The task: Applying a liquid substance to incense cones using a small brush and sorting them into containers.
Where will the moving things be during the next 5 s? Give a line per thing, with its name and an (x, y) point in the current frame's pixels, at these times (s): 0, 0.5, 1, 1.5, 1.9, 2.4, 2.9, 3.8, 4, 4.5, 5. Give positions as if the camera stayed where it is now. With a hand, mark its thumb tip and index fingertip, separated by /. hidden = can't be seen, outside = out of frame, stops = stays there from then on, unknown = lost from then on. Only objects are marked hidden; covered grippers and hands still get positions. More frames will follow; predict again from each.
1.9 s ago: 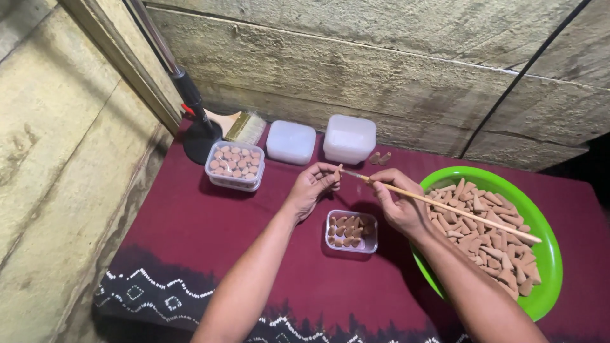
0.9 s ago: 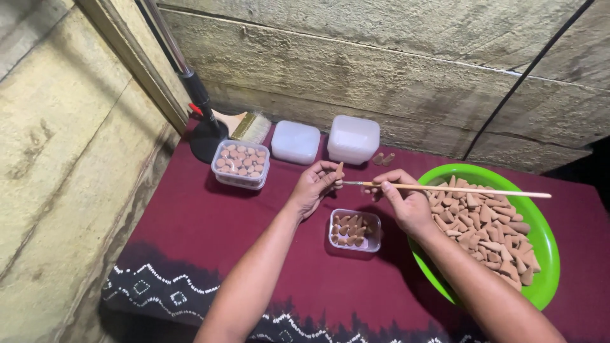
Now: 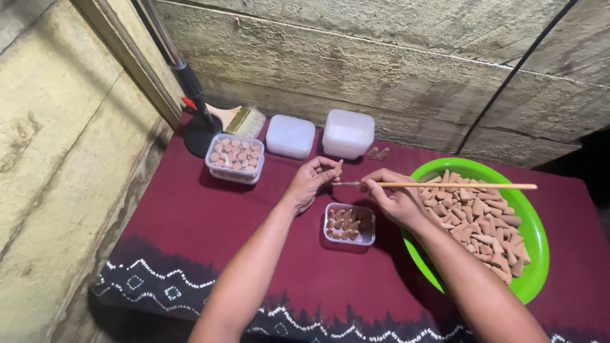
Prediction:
thin wooden-handled paintbrush: (435, 185) (434, 205) (433, 205) (433, 198) (434, 206) (426, 212) (424, 211) (421, 212) (428, 206) stops
right hand: (365, 181)/(359, 184) (372, 178)/(362, 172) (371, 179)/(361, 174) (365, 184)/(357, 182) (367, 185)/(359, 178) (362, 191)/(355, 188) (369, 181)/(359, 176) (368, 181)/(360, 176) (364, 186)/(357, 183) (371, 178)/(362, 172) (368, 180)/(359, 178)

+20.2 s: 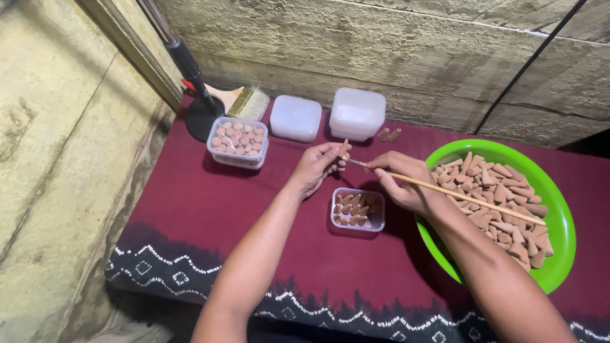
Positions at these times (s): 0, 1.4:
thin wooden-handled paintbrush: (445, 191) (462, 166)
brown incense cone: (344, 148) (356, 154)
left hand: (338, 147)/(346, 145) (354, 155)/(361, 143)
right hand: (377, 169)/(368, 168) (395, 149)/(387, 148)

